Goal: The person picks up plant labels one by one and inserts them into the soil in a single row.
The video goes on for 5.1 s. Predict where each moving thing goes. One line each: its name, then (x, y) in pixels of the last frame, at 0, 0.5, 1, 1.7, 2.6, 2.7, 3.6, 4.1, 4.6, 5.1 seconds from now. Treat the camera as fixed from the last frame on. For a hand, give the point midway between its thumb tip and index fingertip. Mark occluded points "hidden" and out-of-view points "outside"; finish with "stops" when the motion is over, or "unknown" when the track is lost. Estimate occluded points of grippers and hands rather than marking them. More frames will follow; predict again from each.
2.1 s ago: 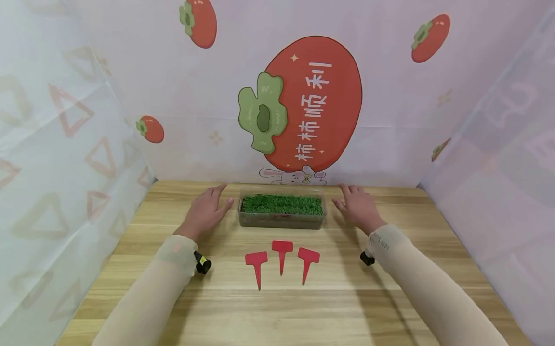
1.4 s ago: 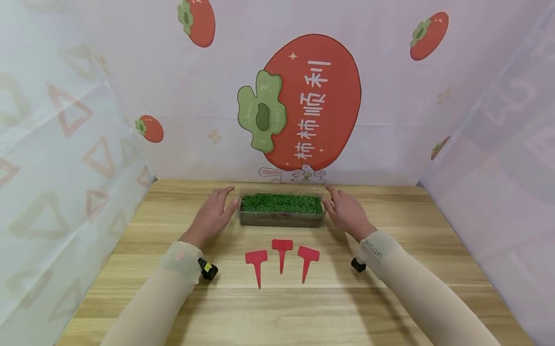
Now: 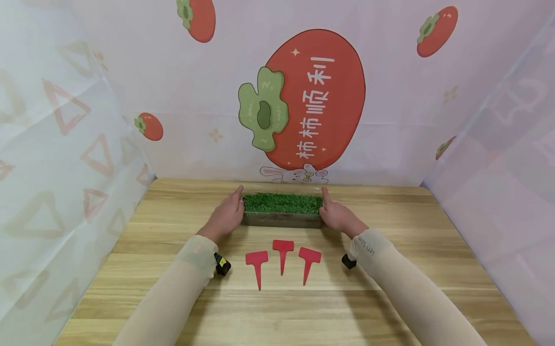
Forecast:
right hand: (319, 195) (319, 195) (319, 196) (320, 201) (320, 200) (321, 200) (303, 247) (298, 266) stops

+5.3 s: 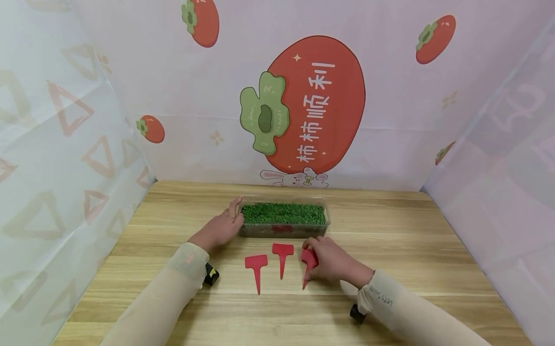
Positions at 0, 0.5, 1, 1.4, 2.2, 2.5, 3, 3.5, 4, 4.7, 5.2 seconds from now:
red T-shaped plant label: (310, 262) (311, 254) (311, 241) (311, 228) (314, 204) (313, 204) (313, 205) stops
right hand: (299, 264) (304, 247) (308, 237) (309, 223) (311, 200) (309, 200) (308, 202) (306, 204) (305, 205) (303, 201) (300, 209)

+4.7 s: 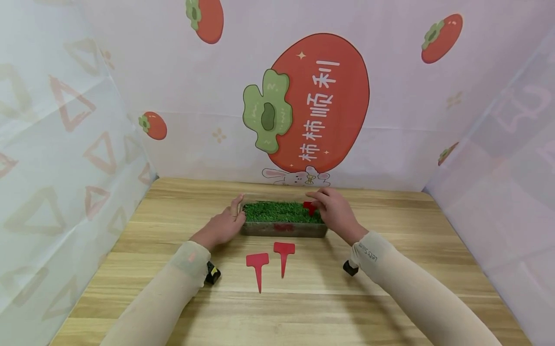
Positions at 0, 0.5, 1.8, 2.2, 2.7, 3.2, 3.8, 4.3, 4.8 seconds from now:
red T-shaped plant label: (284, 254) (284, 254) (284, 254) (283, 254) (283, 253) (282, 252) (283, 249) (288, 243) (290, 239)
right hand: (305, 201) (302, 208) (273, 266) (272, 266) (271, 265) (271, 264) (272, 258) (275, 250) (276, 246)

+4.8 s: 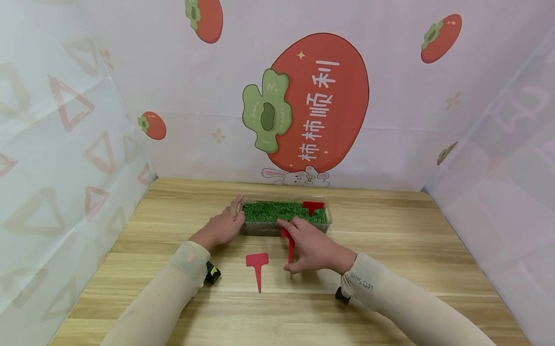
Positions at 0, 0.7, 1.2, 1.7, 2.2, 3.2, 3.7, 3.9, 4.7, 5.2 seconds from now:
red T-shaped plant label: (290, 239) (290, 232) (289, 226) (291, 215) (293, 202) (291, 205) stops
right hand: (276, 246) (282, 224) (284, 221) (289, 210) (290, 197) (285, 201) stops

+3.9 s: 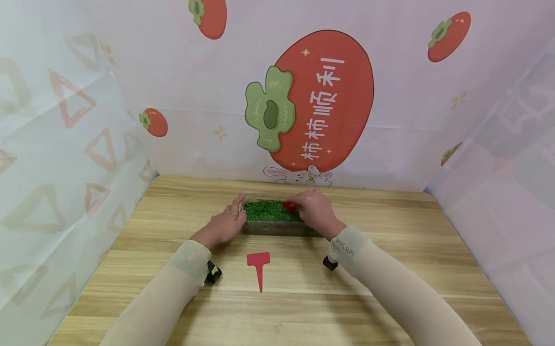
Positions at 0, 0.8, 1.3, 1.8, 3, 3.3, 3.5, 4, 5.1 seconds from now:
right hand: (286, 204) (285, 203) (285, 203) (290, 199) (253, 270) (250, 278) stops

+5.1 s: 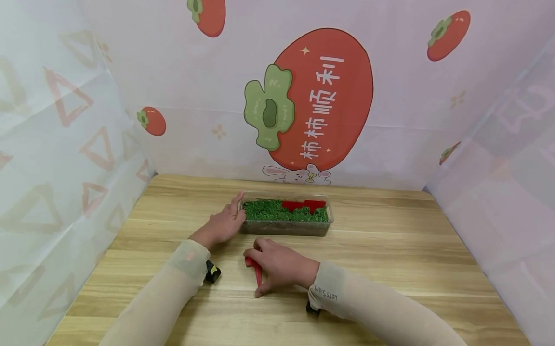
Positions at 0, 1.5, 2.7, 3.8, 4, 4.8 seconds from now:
red T-shaped plant label: (257, 266) (259, 262) (263, 225) (265, 198) (264, 199) (259, 205)
right hand: (245, 278) (250, 255) (258, 219) (258, 194) (256, 194) (250, 199)

